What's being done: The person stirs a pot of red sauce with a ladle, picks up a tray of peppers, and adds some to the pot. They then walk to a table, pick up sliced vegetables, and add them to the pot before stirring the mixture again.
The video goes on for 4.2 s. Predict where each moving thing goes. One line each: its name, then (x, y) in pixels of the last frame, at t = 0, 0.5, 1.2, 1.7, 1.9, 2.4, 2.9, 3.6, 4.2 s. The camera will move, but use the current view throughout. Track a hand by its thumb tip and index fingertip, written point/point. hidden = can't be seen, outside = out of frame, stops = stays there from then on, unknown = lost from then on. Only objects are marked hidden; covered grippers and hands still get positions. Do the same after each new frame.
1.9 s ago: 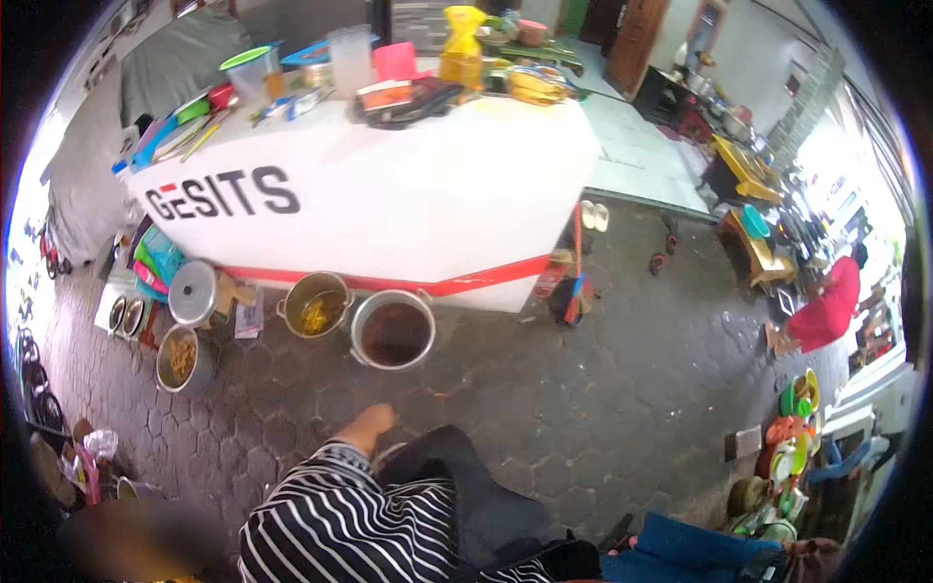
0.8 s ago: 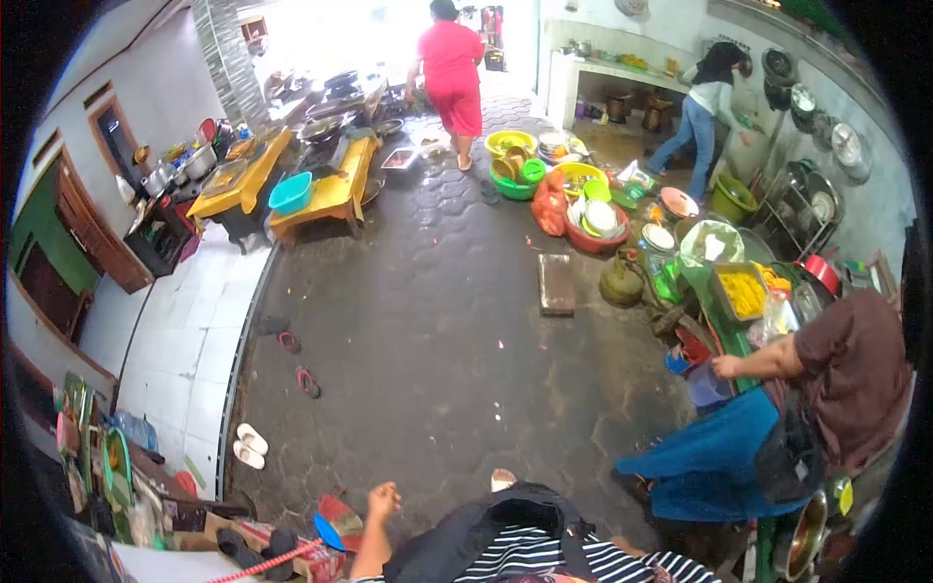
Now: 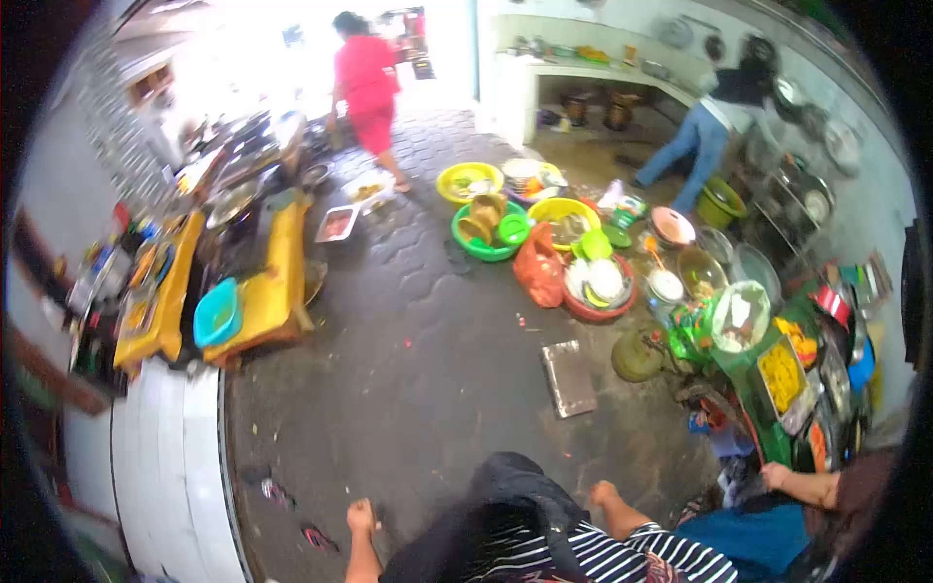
left hand: (366, 503)/(366, 506) (361, 389)/(360, 394) (335, 186)/(334, 191) (340, 205)/(339, 206) (344, 179)/(344, 181) (374, 102)/(374, 105) (368, 130)/(368, 134) (376, 81)/(376, 82) (360, 88)/(360, 89)
right hand: (589, 492)/(592, 494) (500, 289)/(502, 293) (485, 221)/(490, 224) (408, 114)/(408, 116) (409, 115)/(410, 118) (457, 120)/(460, 121) (406, 74)/(406, 76) (424, 83)/(427, 83) (391, 76)/(392, 77)

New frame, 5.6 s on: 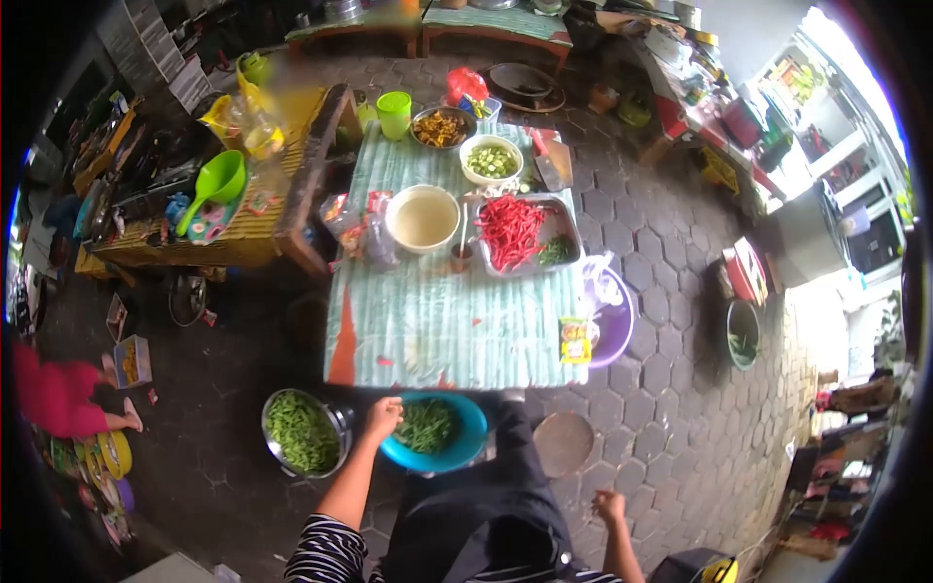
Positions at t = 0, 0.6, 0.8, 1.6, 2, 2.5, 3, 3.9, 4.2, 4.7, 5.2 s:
handful of sliced green vegetables: (491, 160) (491, 160) (491, 160) (491, 160) (491, 160) (491, 160) (491, 160) (489, 159) (490, 162) (499, 159) (522, 150)
left hand: (395, 409)/(398, 402) (455, 331)/(431, 310) (456, 330)/(432, 307) (460, 325)/(436, 302) (453, 322)/(439, 307) (450, 322)/(439, 307) (449, 320)/(438, 308) (456, 322)/(438, 305) (456, 325)/(439, 308) (447, 320)/(438, 308) (450, 327)/(437, 310)
right hand: (597, 495)/(592, 493) (580, 295)/(576, 295) (533, 213)/(533, 213) (485, 167)/(486, 156) (495, 156)/(498, 152) (504, 143)/(505, 146) (478, 161)/(490, 150) (481, 167)/(488, 157) (482, 170)/(487, 158) (498, 157)/(500, 152) (520, 142)/(517, 145)

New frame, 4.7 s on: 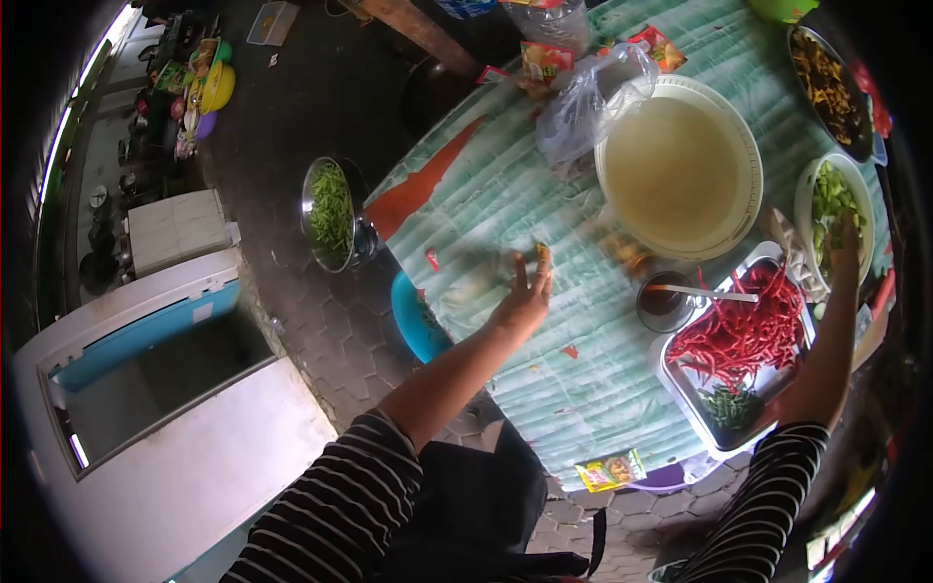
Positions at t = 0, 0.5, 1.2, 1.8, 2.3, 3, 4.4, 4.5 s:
handful of sliced green vegetables: (843, 222) (882, 315) (307, 582) (101, 381) (96, 302) (94, 184) (131, 35) (132, 32)
left hand: (530, 302)/(544, 274) (533, 303)/(544, 269) (296, 451)/(305, 445) (148, 362)/(157, 349) (121, 305)/(126, 294) (116, 174)/(117, 169) (148, 62)/(152, 59) (153, 68)/(155, 66)
right hand: (843, 215)/(849, 211) (889, 291)/(883, 283) (346, 577)/(337, 571) (106, 355)/(102, 346) (105, 294)/(106, 290) (105, 180)/(106, 177) (138, 32)/(139, 31) (138, 30)/(139, 29)

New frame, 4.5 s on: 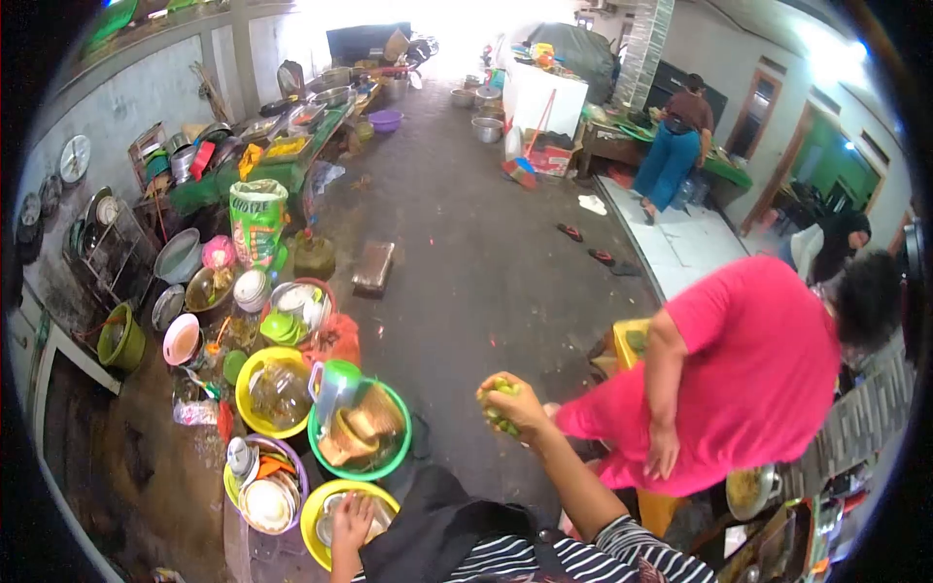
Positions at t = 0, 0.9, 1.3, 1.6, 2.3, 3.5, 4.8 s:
handful of sliced green vegetables: (500, 407) (504, 163) (474, 121) (474, 105) (439, 77) (409, 61) (395, 61)
left hand: (346, 498)/(352, 492) (400, 176)/(404, 176) (362, 192)/(364, 192) (400, 118)/(403, 121) (384, 119)/(385, 119) (383, 113)/(384, 113) (391, 86)/(391, 88)
right hand: (487, 395)/(485, 387) (497, 157)/(497, 158) (469, 118)/(469, 119) (471, 103)/(471, 102) (437, 76)/(436, 76) (407, 61)/(407, 61) (393, 62)/(392, 62)

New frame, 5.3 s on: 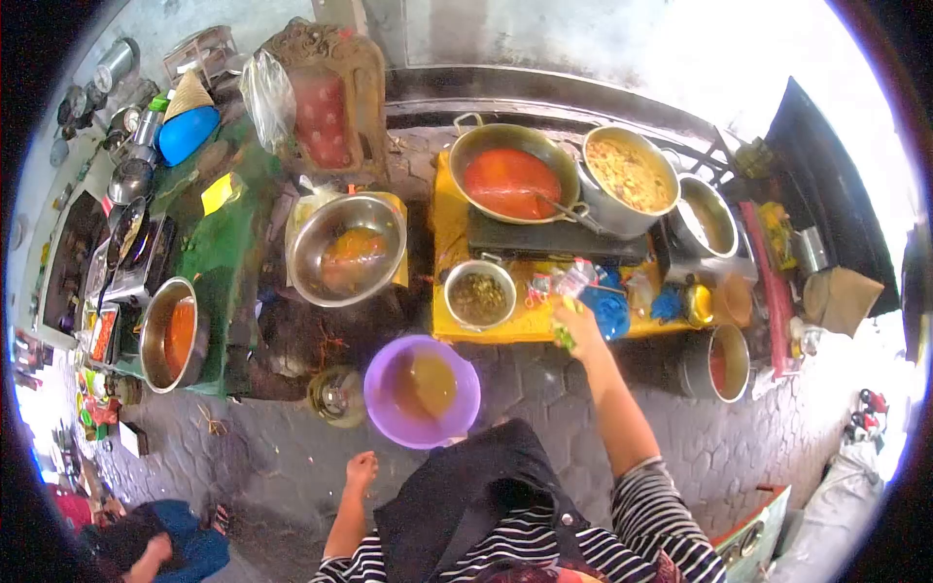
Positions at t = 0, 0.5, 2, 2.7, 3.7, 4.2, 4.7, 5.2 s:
handful of sliced green vegetables: (566, 325) (524, 202) hidden hidden hidden hidden hidden hidden
left hand: (372, 456)/(374, 454) (418, 513)/(423, 520) outside outside outside (136, 550)/(138, 550) (71, 431)/(74, 430) (72, 381)/(76, 381)
right hand: (556, 307)/(557, 304) (520, 200)/(524, 197) (450, 292)/(455, 289) (256, 517)/(257, 516) (154, 503)/(155, 500) (115, 483)/(117, 484) (90, 368)/(95, 366) (99, 348)/(103, 350)

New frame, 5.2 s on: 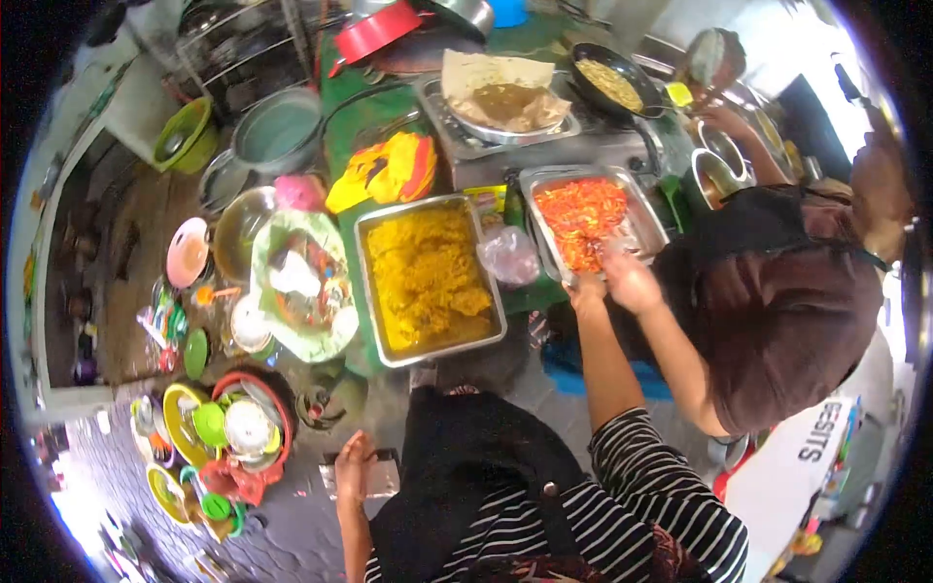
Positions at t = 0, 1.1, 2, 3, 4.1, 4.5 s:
metal tray of small red-orange chilies: (589, 220) (530, 394) (696, 459) (774, 325) (806, 273) (801, 244)
left hand: (358, 442)/(363, 435) (458, 443)/(444, 446) (665, 469)/(660, 459) (770, 350)/(765, 347) (809, 274)/(806, 273) (807, 250)/(804, 249)
right hand: (582, 264)/(583, 265) (546, 474)/(547, 470) (675, 517)/(674, 514) (789, 372)/(785, 372) (814, 267)/(817, 256) (808, 242)/(809, 230)

